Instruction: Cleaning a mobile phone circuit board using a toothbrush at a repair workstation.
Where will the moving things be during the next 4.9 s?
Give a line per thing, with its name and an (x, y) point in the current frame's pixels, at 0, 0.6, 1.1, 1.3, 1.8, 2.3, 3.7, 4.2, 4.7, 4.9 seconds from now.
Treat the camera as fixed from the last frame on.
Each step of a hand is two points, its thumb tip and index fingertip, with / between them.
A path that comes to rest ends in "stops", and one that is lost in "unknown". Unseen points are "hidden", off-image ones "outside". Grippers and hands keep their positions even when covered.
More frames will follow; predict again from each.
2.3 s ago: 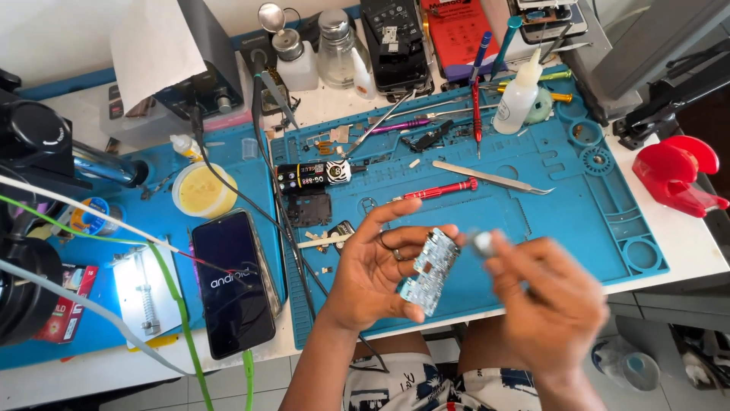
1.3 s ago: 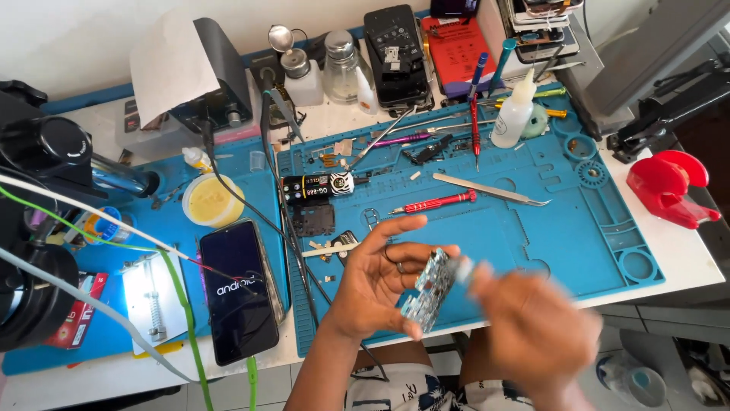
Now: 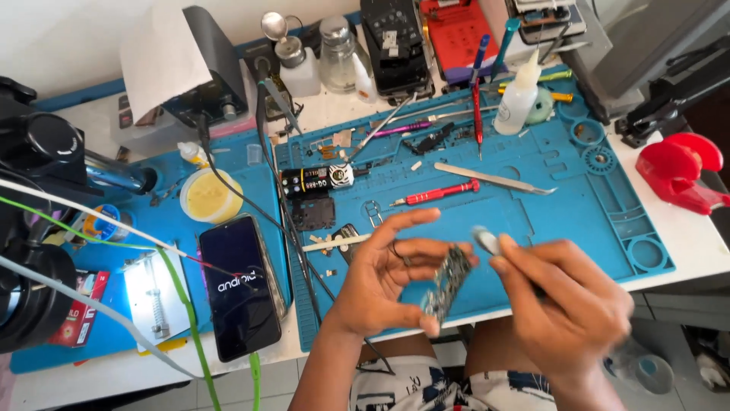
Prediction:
phone circuit board: (447, 285) (446, 272) (429, 269) (429, 261) (420, 271) (423, 271) (427, 268) (427, 267) (423, 268) (425, 275)
toothbrush: (513, 269) (449, 318) (532, 283) (501, 264) (523, 311) (526, 303) (472, 269) (460, 273) (455, 291) (475, 265)
left hand: (435, 330)/(436, 214) (427, 327)/(430, 209) (416, 316)/(414, 204) (424, 308)/(416, 205) (401, 320)/(408, 211) (417, 324)/(417, 231) (419, 320)/(427, 223) (421, 317)/(427, 220) (411, 320)/(423, 223) (413, 326)/(426, 230)
right hand: (493, 250)/(504, 241) (469, 304)/(476, 307) (527, 257)/(539, 232) (491, 262)/(497, 237) (531, 287)/(529, 256) (542, 265)/(531, 248) (457, 270)/(463, 266) (454, 277)/(451, 285) (446, 285)/(446, 303) (463, 272)/(470, 258)

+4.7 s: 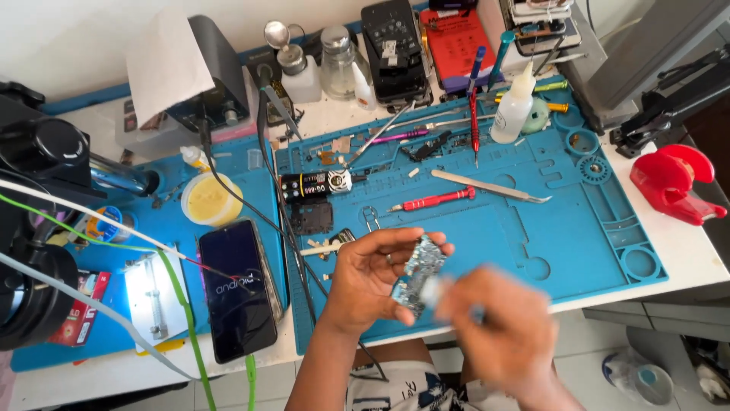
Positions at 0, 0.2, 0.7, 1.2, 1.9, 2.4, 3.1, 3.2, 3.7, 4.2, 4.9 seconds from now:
phone circuit board: (419, 275) (421, 282) (419, 281) (425, 283) (422, 285) (422, 291) (422, 288) (427, 289) (422, 285) (419, 286) (427, 297)
toothbrush: (449, 299) (470, 274) (468, 273) (472, 279) (487, 298) (465, 296) (453, 291) (456, 285) (452, 313) (432, 335) (435, 334)
left hand: (406, 326)/(420, 231) (407, 332)/(423, 238) (410, 330)/(425, 236) (415, 330)/(428, 239) (407, 338)/(426, 240) (411, 335)/(428, 244) (411, 342)/(428, 242) (419, 333)/(432, 242) (409, 335)/(425, 232) (398, 341)/(422, 234) (404, 346)/(431, 244)
right hand: (441, 293)/(441, 310) (458, 280)/(465, 266) (458, 278)/(461, 266) (462, 283)/(470, 272) (481, 282)/(490, 272) (462, 286)/(454, 245) (456, 297)/(449, 269) (458, 292)/(458, 251) (444, 310)/(441, 273) (427, 345)/(411, 311) (436, 349)/(422, 313)

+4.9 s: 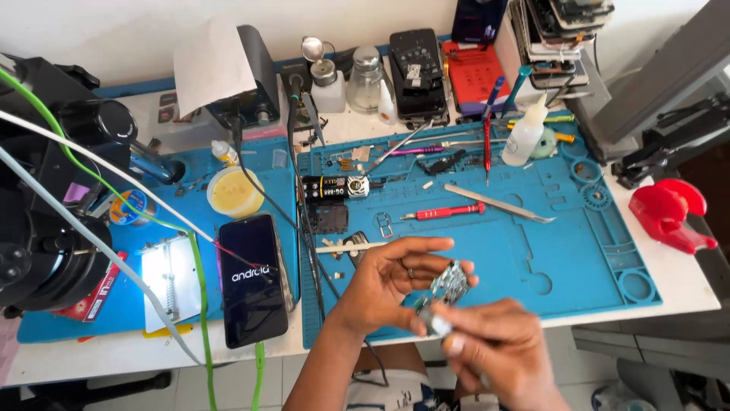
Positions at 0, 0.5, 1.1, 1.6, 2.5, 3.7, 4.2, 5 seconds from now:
phone circuit board: (443, 292) (439, 290) (423, 272) (442, 258) stops
toothbrush: (448, 328) (455, 288) (483, 327) (471, 321) (526, 294) (473, 312) (475, 296) (496, 324)
left hand: (421, 335)/(447, 245) (429, 327)/(449, 249) (409, 309)/(425, 227) (447, 293)/(441, 221) (445, 259)/(442, 233) (457, 288)/(440, 237) (457, 284)/(439, 236) (459, 286)/(433, 224)
right hand: (448, 342)/(437, 307) (459, 291)/(455, 330) (489, 277)/(461, 263) (467, 272)/(453, 256) (504, 269)/(504, 269) (482, 336)/(480, 304) (488, 329)/(481, 296) (517, 370)/(506, 329)

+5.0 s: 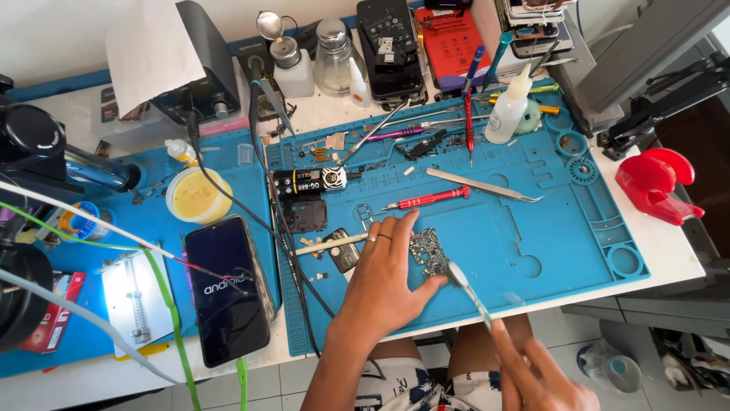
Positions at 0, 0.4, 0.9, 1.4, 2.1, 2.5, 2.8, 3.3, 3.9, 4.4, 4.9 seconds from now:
toothbrush: (485, 313) (474, 296) (475, 305) (472, 302) (463, 289) (453, 303) (452, 316) (461, 313) (464, 307) (483, 303) (450, 306)
left hand: (446, 279)/(416, 214) (444, 281)/(422, 220) (436, 279)/(419, 216) (434, 280)/(417, 217) (432, 283)/(417, 215) (427, 286)/(411, 205) (430, 291)/(411, 205) (431, 289)/(417, 209) (417, 286)/(417, 211) (417, 283)/(420, 213) (435, 286)/(421, 213)
right hand: (507, 358)/(495, 318) (500, 336)/(484, 302) (502, 346)/(487, 309) (499, 341)/(483, 307) (486, 323)/(472, 297) (477, 340)/(463, 305) (478, 354)/(461, 320) (489, 350)/(471, 316) (483, 345)/(476, 313) (496, 339)/(494, 307) (473, 348)/(462, 313)

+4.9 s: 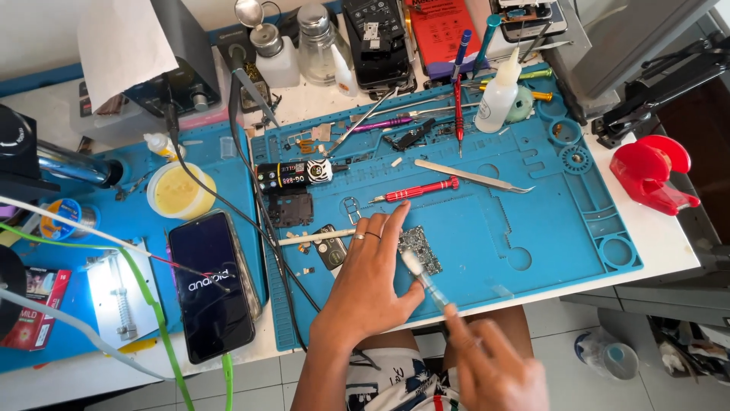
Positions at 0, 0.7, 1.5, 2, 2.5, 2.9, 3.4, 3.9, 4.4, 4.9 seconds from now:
phone circuit board: (417, 252) (419, 254) (419, 256) (412, 263) (402, 256) (399, 259) (403, 257) (408, 251) (412, 260) (403, 252)
toothbrush: (440, 299) (429, 285) (486, 262) (496, 276) (455, 303) (456, 291) (454, 290) (466, 279) (492, 283) (505, 297)
left hand: (424, 280)/(409, 204) (425, 281)/(404, 202) (425, 282)/(406, 202) (403, 247)/(428, 243) (368, 259)/(394, 221) (372, 267)/(402, 218) (373, 265)/(396, 214) (396, 255)/(404, 235) (382, 266)/(404, 230) (360, 234)/(368, 216)
right hand: (464, 340)/(452, 306) (458, 329)/(440, 290) (497, 296)/(493, 261) (499, 305)/(503, 268) (469, 333)/(462, 296) (471, 327)/(465, 289) (472, 322)/(464, 285) (478, 312)/(473, 277) (501, 312)/(500, 277) (510, 328)/(518, 291)

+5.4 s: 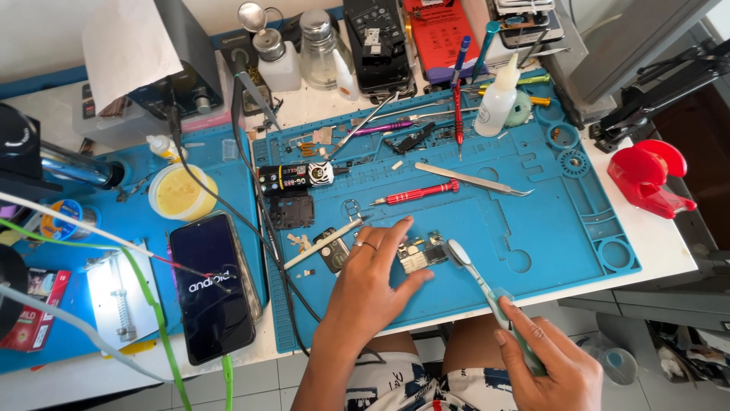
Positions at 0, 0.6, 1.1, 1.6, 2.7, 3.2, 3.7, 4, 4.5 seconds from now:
phone circuit board: (422, 253) (421, 258) (415, 259) (421, 258) (390, 281) stops
toothbrush: (495, 304) (458, 292) (466, 288) (443, 307) (465, 299) (450, 301) (445, 307) (468, 288) (445, 311)
left hand: (431, 275)/(410, 220) (415, 280)/(407, 219) (417, 281)/(407, 217) (420, 280)/(409, 217) (468, 404)/(469, 389) unknown
right hand: (499, 333)/(506, 298) (468, 331)/(462, 296) (472, 325)/(466, 290) (469, 331)/(461, 295) (470, 339)/(464, 304) (469, 329)/(461, 304) (466, 336)/(457, 306) (480, 316)/(475, 285) (465, 345)/(454, 310)

